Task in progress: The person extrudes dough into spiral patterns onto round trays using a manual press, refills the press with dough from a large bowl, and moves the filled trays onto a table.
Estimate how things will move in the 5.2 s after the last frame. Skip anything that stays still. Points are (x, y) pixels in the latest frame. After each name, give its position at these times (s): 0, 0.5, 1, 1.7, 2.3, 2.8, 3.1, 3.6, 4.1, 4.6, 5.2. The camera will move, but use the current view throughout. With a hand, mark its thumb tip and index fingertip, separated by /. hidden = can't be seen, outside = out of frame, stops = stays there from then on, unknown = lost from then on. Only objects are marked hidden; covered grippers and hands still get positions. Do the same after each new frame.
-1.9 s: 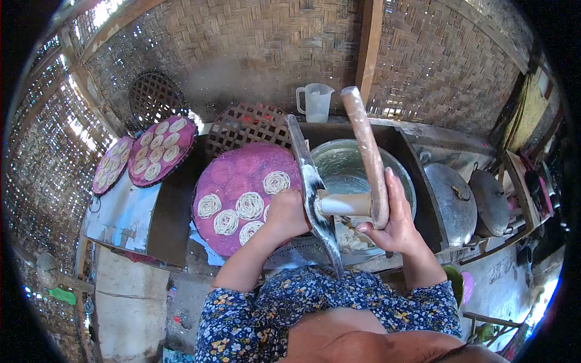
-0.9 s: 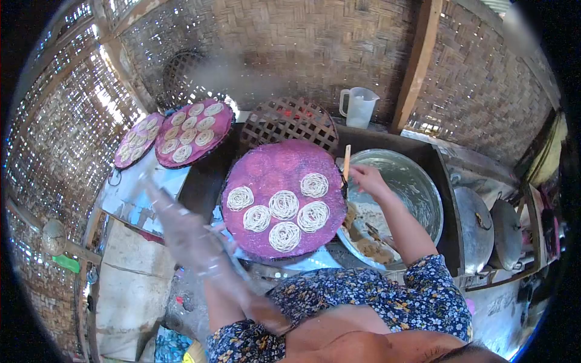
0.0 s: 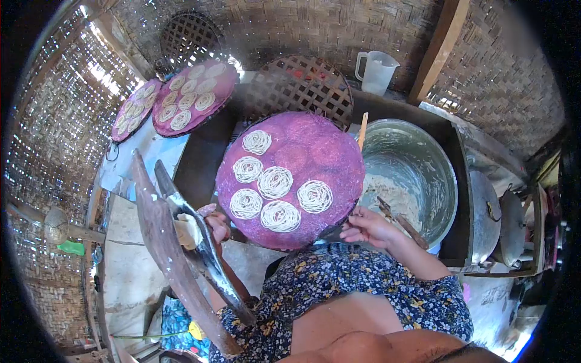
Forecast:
metal press barrel with dark handles: (202, 236) (203, 235) (210, 234) (215, 224) (307, 216) (311, 210) (305, 218) (299, 215) (292, 228) (330, 202) (343, 172)
wooden-handled white plunger: (168, 247) (168, 250) (173, 245) (178, 234) (355, 195) (339, 190) (330, 200) (326, 209) (316, 218) (363, 201) (375, 176)
left hand: (218, 225)/(209, 205) (222, 229)/(207, 213) (229, 229)/(217, 215) (233, 225)/(219, 204) (237, 177)/(273, 100) (220, 123)/(248, 120) (213, 142)/(238, 144) (190, 149)/(213, 163) (172, 155)/(199, 174) (322, 157)/(341, 169) (319, 208)/(320, 189)
right hand: (351, 215)/(348, 215) (362, 173)/(356, 173) (354, 221)/(348, 219) (354, 216)/(348, 215) (399, 255)/(340, 230) (383, 220)/(356, 217) (387, 242)/(368, 222) (398, 262)/(384, 230) (389, 270)/(373, 231) (404, 261)/(392, 225) (402, 239)/(389, 202)

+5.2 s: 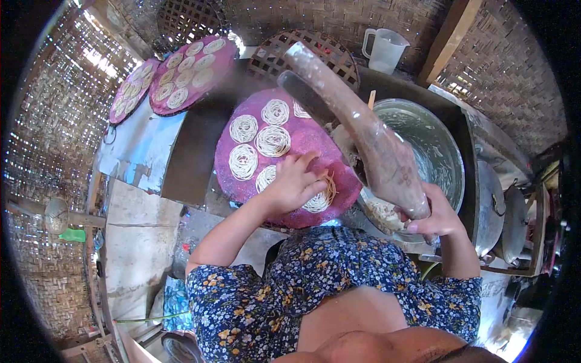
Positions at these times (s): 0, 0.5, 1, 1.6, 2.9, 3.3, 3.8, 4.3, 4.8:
metal press barrel with dark handles: (349, 152) (311, 160) (300, 144) (294, 139) (326, 123) (356, 114) (332, 107) (333, 99) (332, 89)
wooden-handled white plunger: (383, 159) (340, 138) (314, 126) (317, 126) (351, 121) (375, 102) (349, 92) (349, 87) (354, 78)
left hand: (321, 190)/(322, 169) (181, 57)/(242, 20) (202, 85)/(229, 62) (178, 86)/(210, 55) (321, 128)/(324, 130) (314, 149)/(311, 131) (236, 35)/(273, 12) (232, 44)/(263, 26) (212, 31)/(246, 6)
right hand: (410, 230)/(397, 188) (399, 194)/(364, 189) (356, 151)/(357, 171) (379, 167)/(372, 158) (391, 166)/(382, 152) (405, 147)/(397, 150) (383, 106)/(377, 137) (387, 104)/(393, 128) (400, 104)/(396, 108)

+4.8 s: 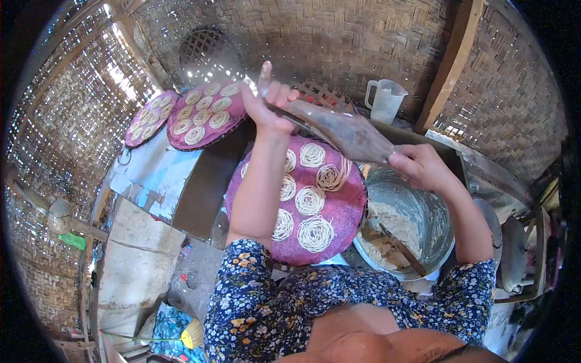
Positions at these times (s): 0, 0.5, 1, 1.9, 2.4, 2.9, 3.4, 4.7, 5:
metal press barrel with dark handles: (334, 145) (331, 161) (347, 155) (367, 147) (288, 164) (196, 239) (189, 245) (412, 263) (403, 236)
wooden-handled white plunger: (352, 136) (349, 156) (364, 152) (380, 140) (306, 159) (177, 241) (170, 248) (459, 293) (470, 300)
left hand: (236, 84)/(267, 66) (240, 96)/(273, 84) (344, 143)/(349, 147) (338, 177)/(334, 163) (315, 168)/(302, 147) (163, 214)/(166, 208) (158, 227)/(172, 220) (397, 261)/(408, 257) (393, 244)/(399, 233)
right hand: (390, 157)/(388, 160) (386, 177)/(385, 186) (398, 180)/(400, 188) (402, 167)/(401, 181) (349, 182)/(338, 182) (354, 176)/(351, 171) (382, 174)/(384, 171) (447, 291)/(473, 273) (482, 284)/(504, 262)

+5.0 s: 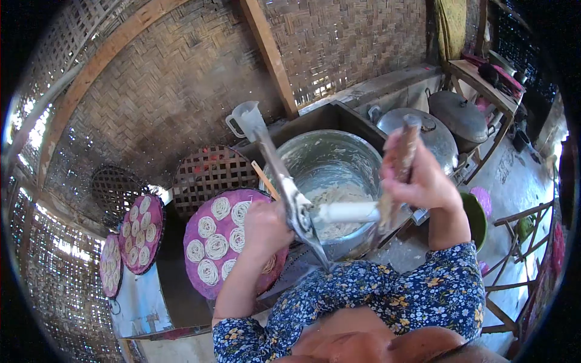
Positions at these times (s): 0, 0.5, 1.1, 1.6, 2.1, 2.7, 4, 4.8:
metal press barrel with dark handles: (298, 211) (307, 206) (280, 202) (191, 247) (157, 299) (159, 295) (265, 187) (272, 189)
wooden-handled white plunger: (389, 204) (373, 199) (357, 144) (266, 200) (214, 262) (231, 265) (295, 217) (299, 214)
wooden dough spatula: (344, 211) (344, 211) (344, 211) (334, 211) (374, 199) (351, 214) (324, 145) (320, 160)
left hand: (296, 223)/(291, 212) (298, 220)/(296, 210) (290, 208)/(289, 189) (210, 229)/(202, 216) (160, 296)/(158, 277) (174, 300)/(167, 273) (273, 189)/(265, 175) (276, 193)/(268, 183)
right hand: (387, 182)/(387, 145) (364, 166)/(371, 146) (414, 120)/(422, 122) (341, 218)/(336, 206) (370, 205)/(370, 202) (356, 212)/(353, 210) (334, 150)/(327, 145) (327, 166)/(320, 161)

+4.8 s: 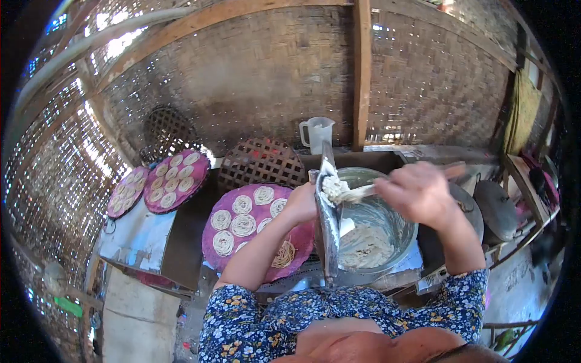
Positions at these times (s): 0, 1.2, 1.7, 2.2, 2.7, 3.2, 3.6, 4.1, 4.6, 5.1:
metal press barrel with dark handles: (328, 198) (325, 179) (327, 173) (330, 182) (263, 177) (255, 180) (254, 174) (333, 225) (231, 189) (245, 207)
wooden-handled white plunger: (340, 229) (338, 224) (347, 224) (349, 231) (316, 231) (306, 231) (323, 205) (339, 179) (294, 178) (343, 215)
wooden dough spatula: (386, 187) (405, 177) (385, 191) (390, 186) (377, 204) (356, 226) (365, 223) (363, 213) hidden hidden
left hand: (330, 202)/(326, 192) (333, 195)/(326, 183) (334, 180)/(338, 173) (337, 173)/(344, 170) (270, 190)/(280, 180) (256, 195)/(267, 181) (272, 186)/(276, 167) (326, 209)/(329, 196) (262, 188)/(253, 162) (275, 208)/(265, 162)
right hand: (392, 192)/(390, 186) (418, 187)/(424, 174) (391, 203)/(397, 195) (395, 197)/(401, 193) (386, 214)/(388, 210) (369, 232)/(372, 226) (381, 233)/(383, 228) (376, 225)/(379, 223) (389, 222)/(391, 216) (372, 200)/(321, 224)

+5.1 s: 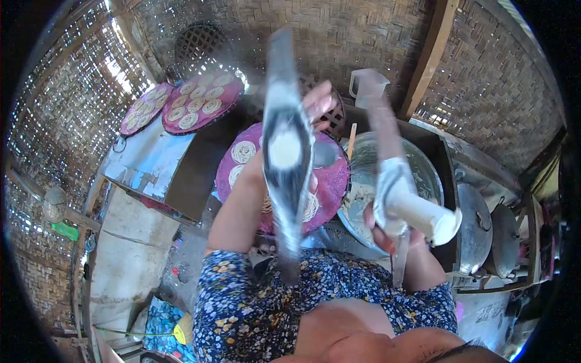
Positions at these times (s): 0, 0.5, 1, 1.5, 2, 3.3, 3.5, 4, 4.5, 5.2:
metal press barrel with dark handles: (288, 152) (324, 175) (342, 202) (324, 176) (328, 162) (316, 147) (330, 157) (345, 164) (378, 147) (411, 223)
wooden-handled white plunger: (396, 195) (383, 163) (361, 193) (366, 150) (349, 146) (342, 143) (355, 154) (373, 170) (401, 159) (430, 229)
left hand: (326, 163)/(327, 102) (327, 190)/(330, 170) (340, 210)/(339, 195) (280, 119)/(307, 52) (268, 87)/(289, 91) (239, 74)/(263, 83) (265, 85)/(286, 97) (343, 159)/(349, 168) (332, 182)/(335, 164) (209, 202)/(209, 198)
right hand: (431, 190)/(369, 196) (362, 213)/(393, 144) (345, 232)/(366, 181) (398, 224)/(351, 204) (385, 180)/(364, 183) (387, 213)/(374, 187) (396, 224)/(384, 198) (396, 215)/(385, 187) (407, 209)/(398, 192) (422, 283)/(415, 257)

